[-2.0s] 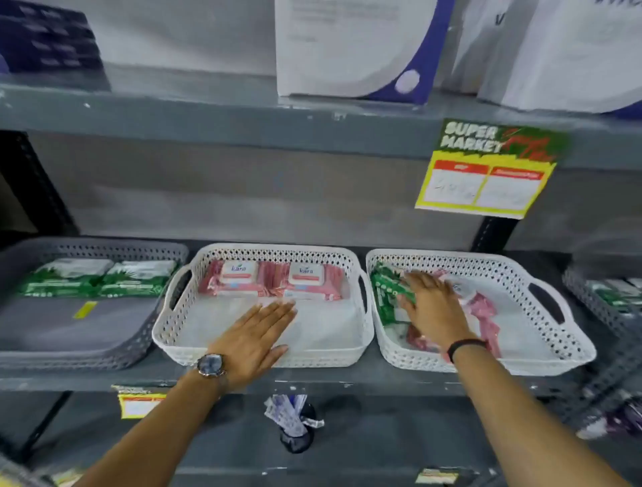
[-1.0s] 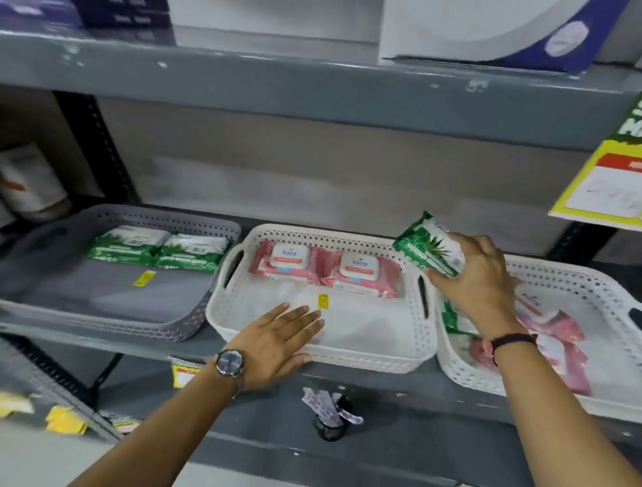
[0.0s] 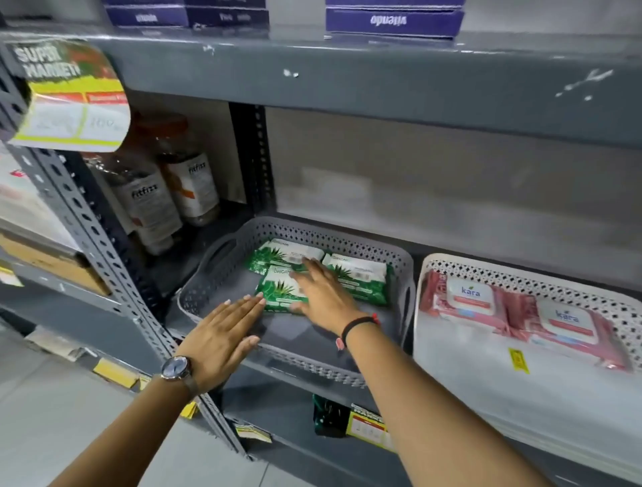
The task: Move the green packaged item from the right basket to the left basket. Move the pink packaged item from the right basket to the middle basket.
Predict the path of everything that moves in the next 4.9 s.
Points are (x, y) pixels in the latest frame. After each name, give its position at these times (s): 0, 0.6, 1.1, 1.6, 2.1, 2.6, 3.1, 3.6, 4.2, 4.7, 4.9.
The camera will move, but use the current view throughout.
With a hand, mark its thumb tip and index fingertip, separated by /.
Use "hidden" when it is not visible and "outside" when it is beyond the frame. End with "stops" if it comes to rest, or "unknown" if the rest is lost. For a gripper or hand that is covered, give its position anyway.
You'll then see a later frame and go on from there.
green wipes pack: outside outside outside (631, 262) (346, 287) (356, 291) stops
pink Kara wipes pack: outside outside outside outside outside outside outside outside (512, 353) (502, 344) (512, 353)
left hand: (265, 326)/(259, 297) (577, 399)/(518, 363) (579, 400)/(516, 370) (411, 339)/(376, 312) (306, 319)/(297, 298) (451, 351)/(425, 319) (556, 400)/(520, 359) (543, 397)/(492, 357) (541, 385)/(491, 360) (548, 399)/(496, 368) (551, 400)/(494, 367)
right hand: (292, 303)/(291, 270) outside outside (589, 284)/(630, 238) (347, 314)/(351, 270) (489, 279)/(491, 260) outside outside (516, 373)/(511, 305) (515, 387)/(518, 307) outside

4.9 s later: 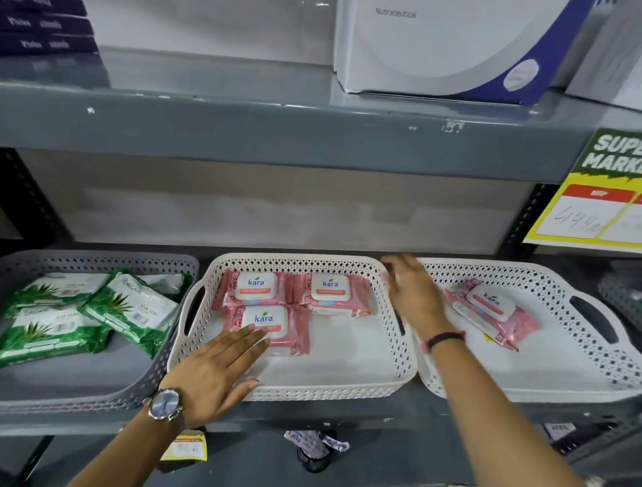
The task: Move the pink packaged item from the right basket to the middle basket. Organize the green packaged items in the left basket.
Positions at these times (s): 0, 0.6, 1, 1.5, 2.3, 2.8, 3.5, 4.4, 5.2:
green wipes pack: (53, 332) (53, 332) (53, 332) (53, 332) (53, 332) (53, 332) (53, 332) (53, 332) (21, 339)
green wipes pack: (131, 310) (131, 310) (131, 310) (131, 310) (131, 310) (131, 310) (131, 310) (122, 309) (102, 338)
pink Kara wipes pack: (267, 326) (267, 326) (267, 326) (267, 326) (247, 329) stops
pink Kara wipes pack: (491, 311) (475, 314) (444, 272) (339, 324) (323, 329) stops
left hand: (266, 359)/(254, 344) (265, 358)/(262, 338) (263, 356)/(253, 351) (262, 359)/(265, 316) (256, 342)/(265, 299) (266, 341)/(264, 299) (271, 298)/(263, 274) (67, 310)/(57, 271) (5, 360)/(49, 298)
right hand: (385, 273)/(384, 255) (464, 328)/(492, 305) (435, 286)/(461, 260) (347, 346)/(337, 291) (326, 343)/(318, 305) (323, 348)/(318, 305) (312, 297)/(320, 273) (127, 303)/(143, 271) (85, 358)/(84, 307)

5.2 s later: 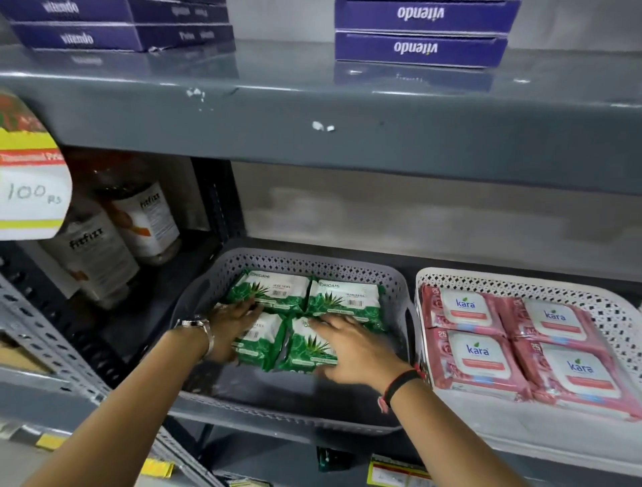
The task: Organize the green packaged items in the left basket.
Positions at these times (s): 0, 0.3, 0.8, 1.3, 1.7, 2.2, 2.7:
green wipes pack: (319, 345) (322, 345) (330, 348) (329, 348) (334, 349) (340, 350) (341, 348)
left hand: (238, 354)/(265, 298) (273, 343)/(272, 300) (283, 328)/(281, 295) (274, 327)/(273, 295) (274, 324)/(276, 294) (289, 300)/(287, 274) (288, 299)/(287, 274)
right hand: (318, 367)/(307, 313) (317, 369)/(313, 314) (330, 367)/(324, 315) (333, 366)/(320, 321) (329, 359)/(327, 314) (318, 306)/(333, 283) (322, 304)/(334, 283)

